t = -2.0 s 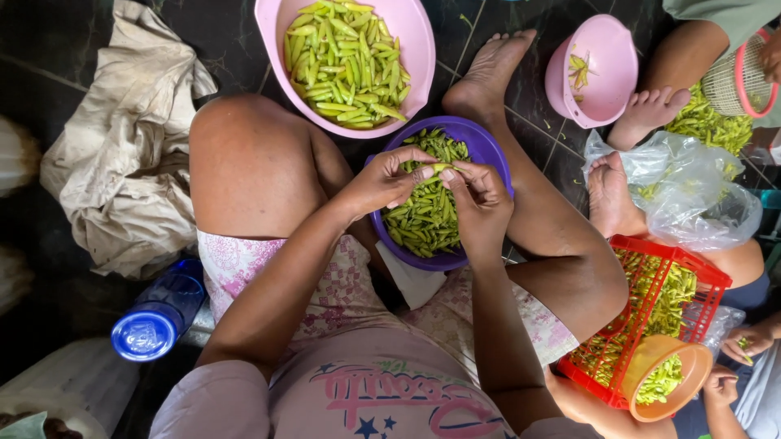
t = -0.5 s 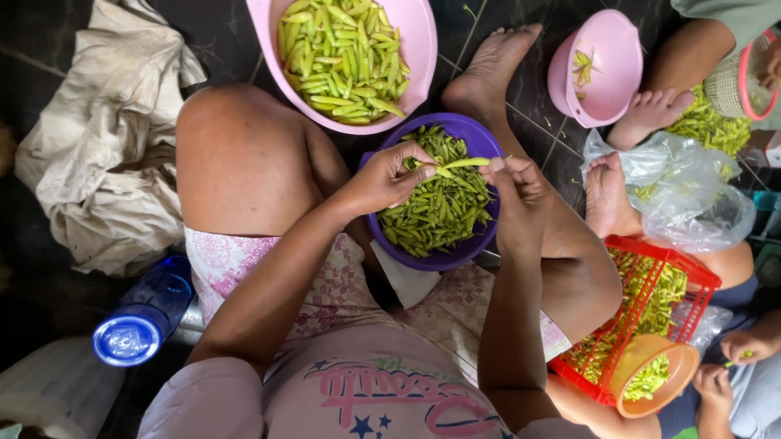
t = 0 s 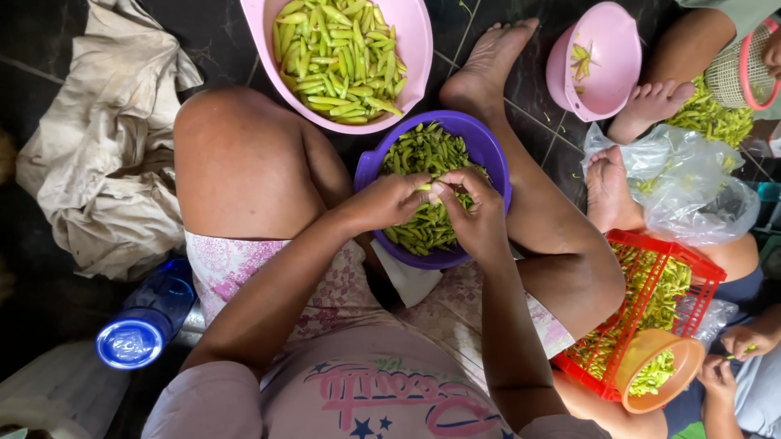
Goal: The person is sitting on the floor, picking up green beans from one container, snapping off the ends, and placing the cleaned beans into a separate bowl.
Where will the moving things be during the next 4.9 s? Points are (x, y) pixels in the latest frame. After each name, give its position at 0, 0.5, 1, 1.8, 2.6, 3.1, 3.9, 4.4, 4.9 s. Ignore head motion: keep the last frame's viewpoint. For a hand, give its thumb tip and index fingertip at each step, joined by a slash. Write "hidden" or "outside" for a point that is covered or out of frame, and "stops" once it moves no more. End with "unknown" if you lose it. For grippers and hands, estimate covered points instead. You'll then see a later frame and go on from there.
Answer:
long light green pod: (427, 188) (444, 211) (430, 198) hidden hidden hidden hidden hidden hidden
light green pod: hidden hidden hidden hidden (453, 180) (436, 162) (419, 168) (424, 177) (414, 165)
left hand: (423, 190)/(436, 178) (429, 203)/(447, 191) (423, 202)/(440, 193) (364, 100)/(346, 49) (391, 128)/(410, 104) (423, 167)/(437, 148) (415, 168)/(429, 150) (419, 177)/(435, 167) (405, 162)/(431, 150)
right hand: (442, 181)/(440, 184) (466, 189)/(452, 200) (427, 209)/(428, 186) (430, 162)/(431, 141) (451, 190)/(451, 179) (433, 167)/(430, 156) (422, 169)/(425, 165) (447, 170)/(442, 172) (408, 205)/(403, 201)

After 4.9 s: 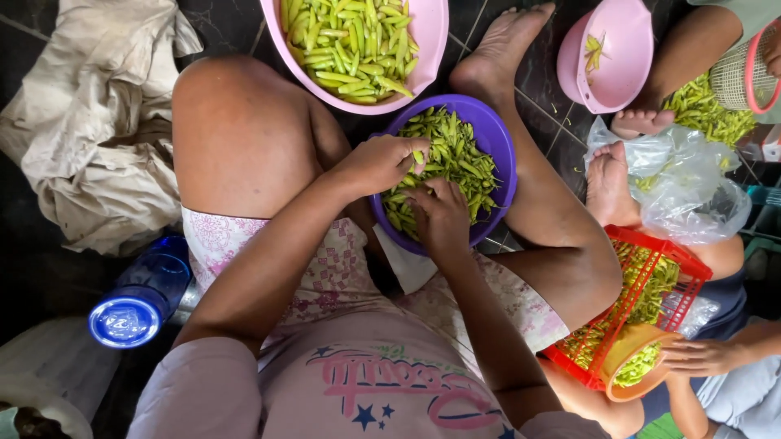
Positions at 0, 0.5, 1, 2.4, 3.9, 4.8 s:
light green pod: hidden (435, 166) (427, 165) (416, 153) hidden hidden
light green pod: hidden hidden hidden (451, 179) (423, 176) (381, 99)
left hand: (408, 153)/(435, 142) (417, 158)/(432, 140) (415, 167)/(429, 146) (409, 155)/(419, 140) (407, 181)/(423, 164) (378, 114)/(400, 52)
right hand: (409, 197)/(405, 192) (459, 175)/(458, 165) (433, 167)/(431, 157) (464, 187)/(471, 181) (438, 175)/(439, 169) (420, 203)/(419, 183)

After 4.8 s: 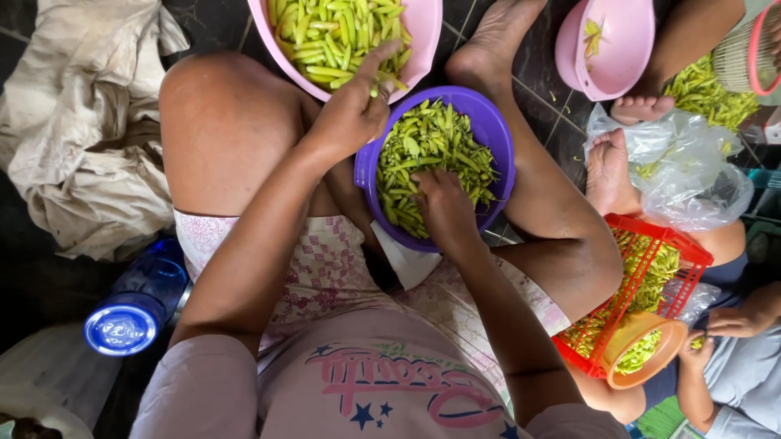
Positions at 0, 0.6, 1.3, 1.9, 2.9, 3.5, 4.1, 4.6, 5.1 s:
light green pod: hidden (473, 182) (450, 175) (421, 120) hidden hidden hidden hidden hidden
light green pod: hidden hidden hidden hidden (437, 164) (436, 166) (424, 128) hidden hidden
light green pod: hidden hidden hidden hidden hidden hidden hidden (435, 146) (436, 175)
left hand: (372, 106)/(393, 41) (425, 128)/(418, 64) (441, 176)/(448, 173) (423, 130)/(421, 117) (434, 172)/(449, 147) (440, 173)/(442, 166) (426, 139)/(427, 134) (395, 94)/(374, 45) (436, 169)/(442, 160)
right hand: (418, 197)/(417, 176) (474, 180)/(472, 173) (460, 173)/(459, 179) (503, 186)/(508, 171) (456, 167)/(461, 163) (456, 168)/(457, 165) (484, 153)/(498, 136) (436, 157)/(438, 154) (443, 184)/(448, 179)

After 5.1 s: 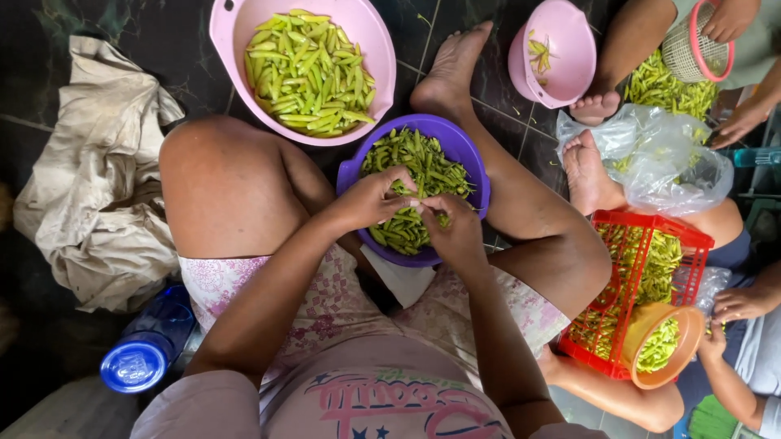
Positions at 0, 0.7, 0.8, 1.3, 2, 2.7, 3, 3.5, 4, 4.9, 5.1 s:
light green pod: (411, 201) (374, 149) (347, 134) hidden hidden hidden hidden hidden hidden hidden hidden
light green pod: hidden hidden hidden hidden hidden hidden hidden (406, 175) (404, 182) (378, 152) (365, 140)
left hand: (410, 196)/(415, 187) (369, 137)/(371, 140) (360, 128)/(365, 134) (399, 172)/(406, 153) (406, 170)/(407, 167) (337, 126)/(302, 78) (359, 147)/(356, 109) (395, 167)/(409, 149) (404, 185)/(404, 178) (373, 154)/(371, 149) (359, 145)/(359, 141)
right hand: (420, 209)/(423, 203) (400, 168)/(406, 150) (395, 162)/(401, 151) (442, 172)/(445, 168) (429, 170)/(427, 173) (392, 193)/(391, 175) (390, 182)/(391, 175) (424, 181)/(419, 170) (422, 185)/(418, 175) (382, 180)/(374, 170) (384, 194)/(381, 187)

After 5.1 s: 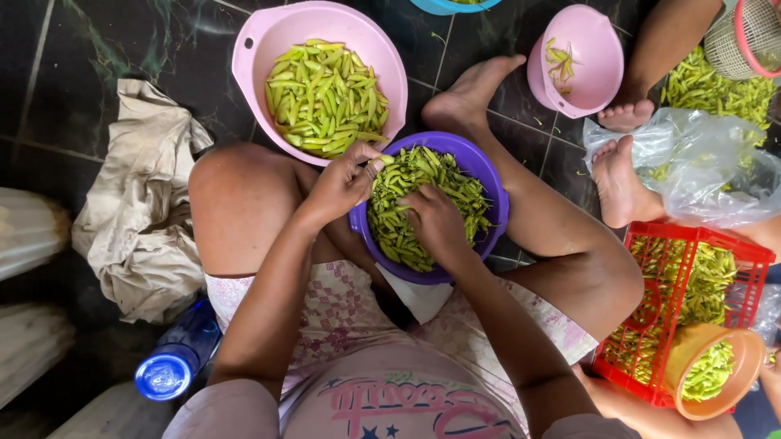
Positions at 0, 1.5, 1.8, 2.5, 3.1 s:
light green pod: hidden (424, 197) (429, 212) (386, 154) hidden
left hand: (378, 164)/(379, 160) (417, 200)/(422, 196) (420, 208)/(427, 204) (388, 162)/(386, 155) (413, 187)/(422, 151)
right hand: (408, 208)/(405, 200) (438, 196)/(436, 191) (442, 210)/(437, 209) (436, 227)/(427, 212) (461, 198)/(461, 190)

